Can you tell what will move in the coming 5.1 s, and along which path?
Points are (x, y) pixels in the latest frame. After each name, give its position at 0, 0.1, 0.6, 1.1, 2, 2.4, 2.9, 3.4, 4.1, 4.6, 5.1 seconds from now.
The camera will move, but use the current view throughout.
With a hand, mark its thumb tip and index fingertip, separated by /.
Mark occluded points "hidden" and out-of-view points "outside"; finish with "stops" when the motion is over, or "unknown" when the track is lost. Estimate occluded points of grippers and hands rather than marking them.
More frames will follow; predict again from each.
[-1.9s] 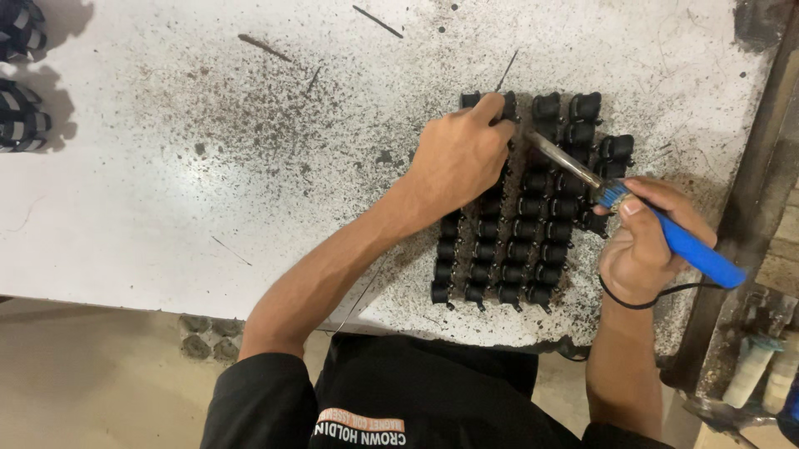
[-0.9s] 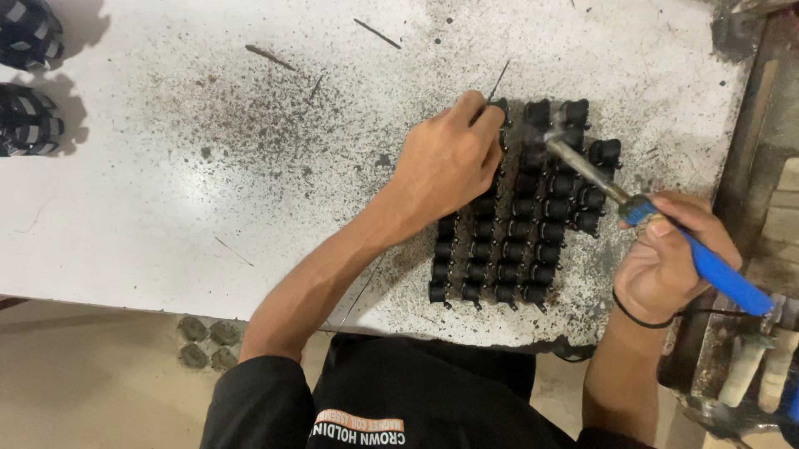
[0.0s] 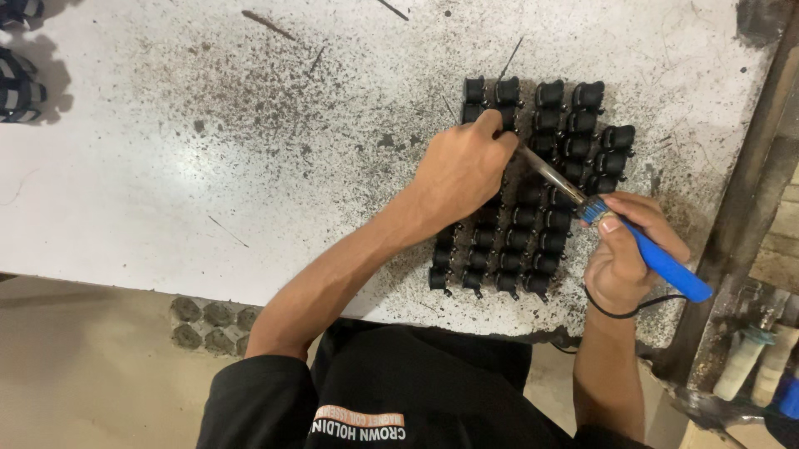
blue-handled soldering iron: (608, 221) (608, 221) (614, 225) (614, 225) (601, 248) (599, 246) (598, 248) (597, 250) (604, 270) (600, 272) (607, 267)
thin solder wire: (512, 143) (511, 145) (511, 145) (512, 141) (501, 167) (505, 168) (505, 169) (506, 166) (501, 181) (504, 196) (502, 198)
left hand: (494, 151)/(504, 142) (493, 154)/(504, 143) (498, 155)/(499, 152) (494, 144)/(499, 139) (483, 174)/(496, 164) (490, 178)/(494, 173) (490, 177)/(496, 170) (485, 173)/(495, 168) (480, 192)/(492, 177) (488, 207)/(495, 193) (485, 206)/(495, 193)
right hand: (609, 222)/(610, 210) (613, 224)/(614, 211) (617, 223)/(619, 214) (615, 225)/(622, 211) (605, 251)/(610, 233) (606, 250)/(605, 232) (603, 249)/(605, 236) (601, 256)/(607, 238) (609, 278)/(617, 259) (604, 277)/(608, 261) (610, 273)/(612, 253)

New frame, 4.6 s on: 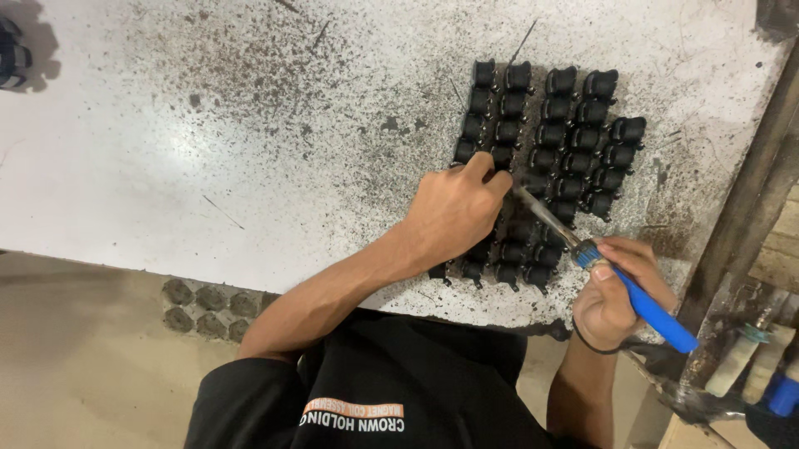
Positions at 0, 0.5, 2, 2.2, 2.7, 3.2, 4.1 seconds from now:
blue-handled soldering iron: (601, 266) (608, 261) (631, 280) (602, 299) (605, 286) (601, 292) (629, 297)
thin solder wire: (508, 186) (506, 187) hidden (504, 210) (504, 209) (503, 208) hidden
left hand: (491, 196)/(499, 182) (487, 195)/(499, 183) (486, 197)/(489, 185) (479, 218)/(496, 201) (482, 225)/(495, 210) (483, 217)/(493, 207) (484, 213)/(488, 203)
right hand: (604, 271)/(610, 255) (611, 267)/(614, 248) (641, 285)/(644, 264) (606, 305)/(613, 281) (613, 291)/(609, 272) (609, 298)/(610, 277) (638, 309)/(653, 292)

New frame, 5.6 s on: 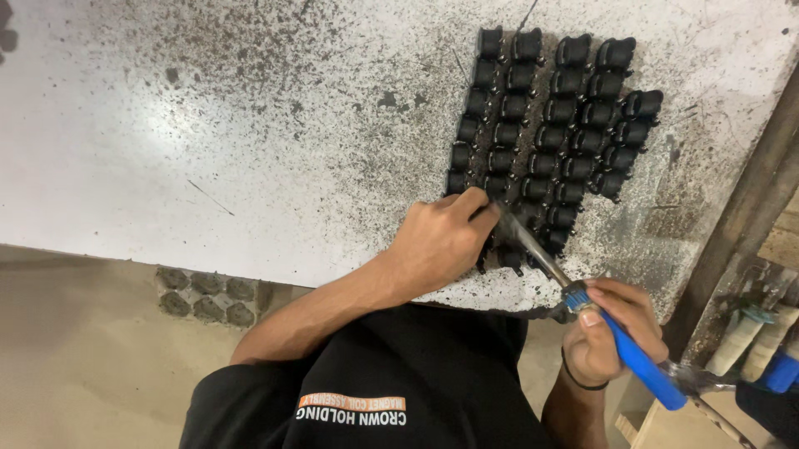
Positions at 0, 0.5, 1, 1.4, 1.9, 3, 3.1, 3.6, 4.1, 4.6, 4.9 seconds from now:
blue-handled soldering iron: (588, 308) (579, 318) (622, 318) (587, 316) (576, 336) (578, 338) (569, 338) (591, 336) (586, 350) (573, 328) (572, 327)
thin solder wire: (494, 213) (502, 213) (491, 217) (481, 221) (487, 237) (488, 238) (488, 236) (494, 235) (477, 250) (484, 240) (484, 240)
left hand: (480, 230)/(491, 210) (481, 231)/(492, 211) (480, 229)/(491, 213) (463, 241)/(477, 217) (457, 256)/(481, 231) (468, 255)/(484, 232) (468, 255)/(484, 232) (471, 253)/(485, 233) (456, 269)/(474, 245) (465, 251)/(483, 228) (467, 248)/(480, 231)
right hand: (592, 314)/(602, 293) (577, 315)/(587, 296) (617, 325)/(627, 303) (586, 319)/(598, 297) (577, 345)/(588, 321) (579, 343)/(590, 321) (566, 340)/(577, 321) (594, 341)/(600, 322) (591, 352)/(594, 333) (575, 334)/(578, 313) (576, 334)/(581, 311)

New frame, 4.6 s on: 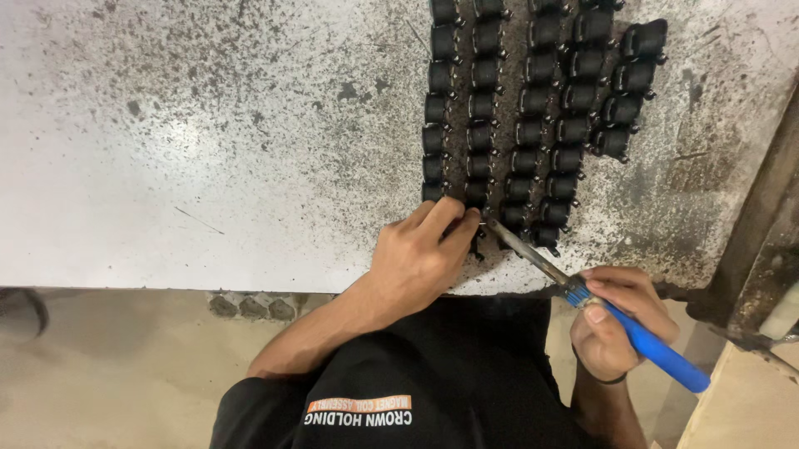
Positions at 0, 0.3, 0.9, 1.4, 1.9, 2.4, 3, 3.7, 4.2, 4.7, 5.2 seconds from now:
blue-handled soldering iron: (593, 303) (596, 300) (604, 309) (584, 319) (594, 331) (583, 333) (621, 347) (588, 326) (577, 340) (576, 343) (580, 350)
thin solder wire: (479, 223) (479, 224) (480, 224) (480, 224) (480, 227) (480, 222) (474, 224) (475, 246) stops
left hand: (461, 237)/(475, 211) (463, 234)/(473, 215) (458, 240)/(474, 214) (453, 248)/(475, 216) (465, 245)/(475, 219) (454, 246)/(474, 216) (461, 240)/(471, 218) (450, 267)/(471, 242) (449, 265)/(470, 239) (452, 263)/(469, 241) (471, 266)/(470, 241)
right hand: (595, 311)/(599, 286) (596, 311)/(601, 284) (597, 314)/(600, 291) (571, 318)/(579, 297) (587, 325)/(596, 301) (585, 333)/(595, 310) (623, 340)/(622, 324) (598, 336)/(600, 306) (578, 336)/(582, 318) (583, 337)/(588, 317) (581, 348)/(587, 324)

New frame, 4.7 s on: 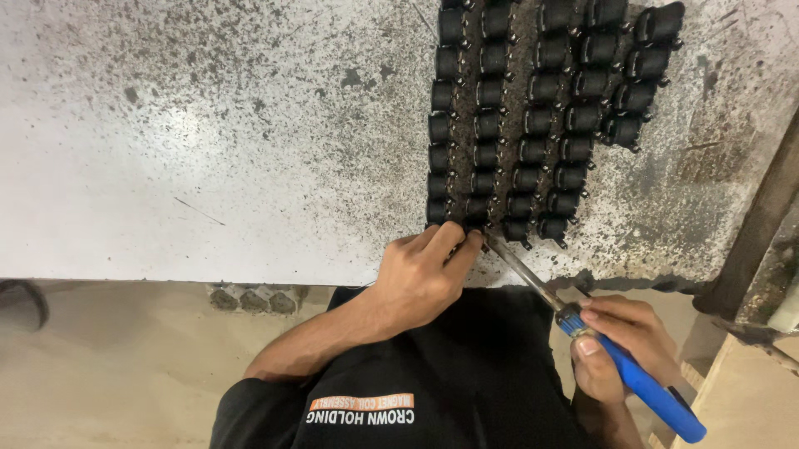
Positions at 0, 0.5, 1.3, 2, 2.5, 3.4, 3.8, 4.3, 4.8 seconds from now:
blue-handled soldering iron: (589, 335) (594, 343) (746, 375) outside outside outside outside hidden hidden
cream-handled soldering iron: hidden hidden hidden outside outside outside (632, 285) (622, 271) (744, 37)
thin solder wire: (479, 238) (481, 238) (445, 266) (507, 344) (523, 321) (582, 309) (617, 325) (625, 314) outside
left hand: (457, 256)/(474, 233) (476, 259)/(476, 233) (438, 266)/(437, 259) (503, 318)/(525, 330) (518, 311)/(536, 318) (569, 308)/(589, 305) (605, 324)/(616, 319) (607, 313)/(627, 307) unknown
right hand: (590, 330)/(594, 310) (588, 341)/(594, 317) (742, 370)/(747, 356) outside outside outside (631, 310)/(640, 290) (605, 320)/(649, 261) (790, 48)/(777, 12)

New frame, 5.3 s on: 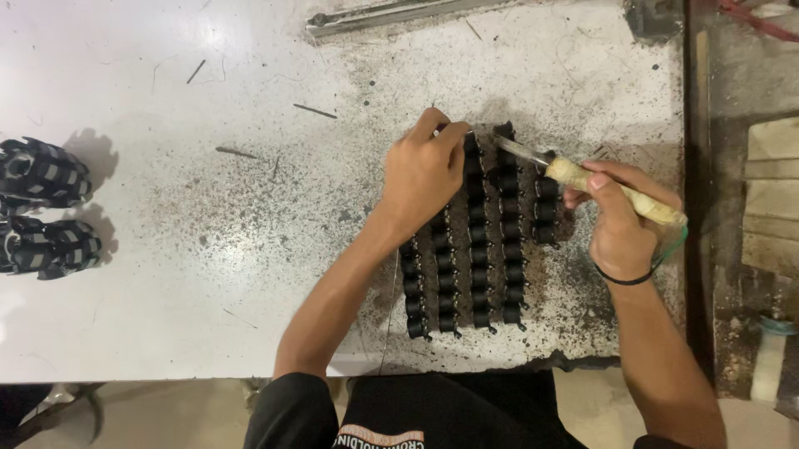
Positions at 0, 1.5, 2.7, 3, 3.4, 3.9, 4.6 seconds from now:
cream-handled soldering iron: (583, 180) (574, 181) (580, 201) stops
thin solder wire: (468, 132) (472, 138) (474, 157) (475, 161) (481, 158) (479, 160) (480, 153)
left hand: (461, 138)/(468, 127) (464, 145)/(470, 141) (463, 168)/(467, 157) (464, 170)/(472, 163) (466, 171)/(473, 163) stops
right hand: (598, 176)/(589, 163) (583, 182)/(580, 170) (592, 198)/(586, 188) (586, 196)/(581, 189) (592, 198)/(585, 189) stops

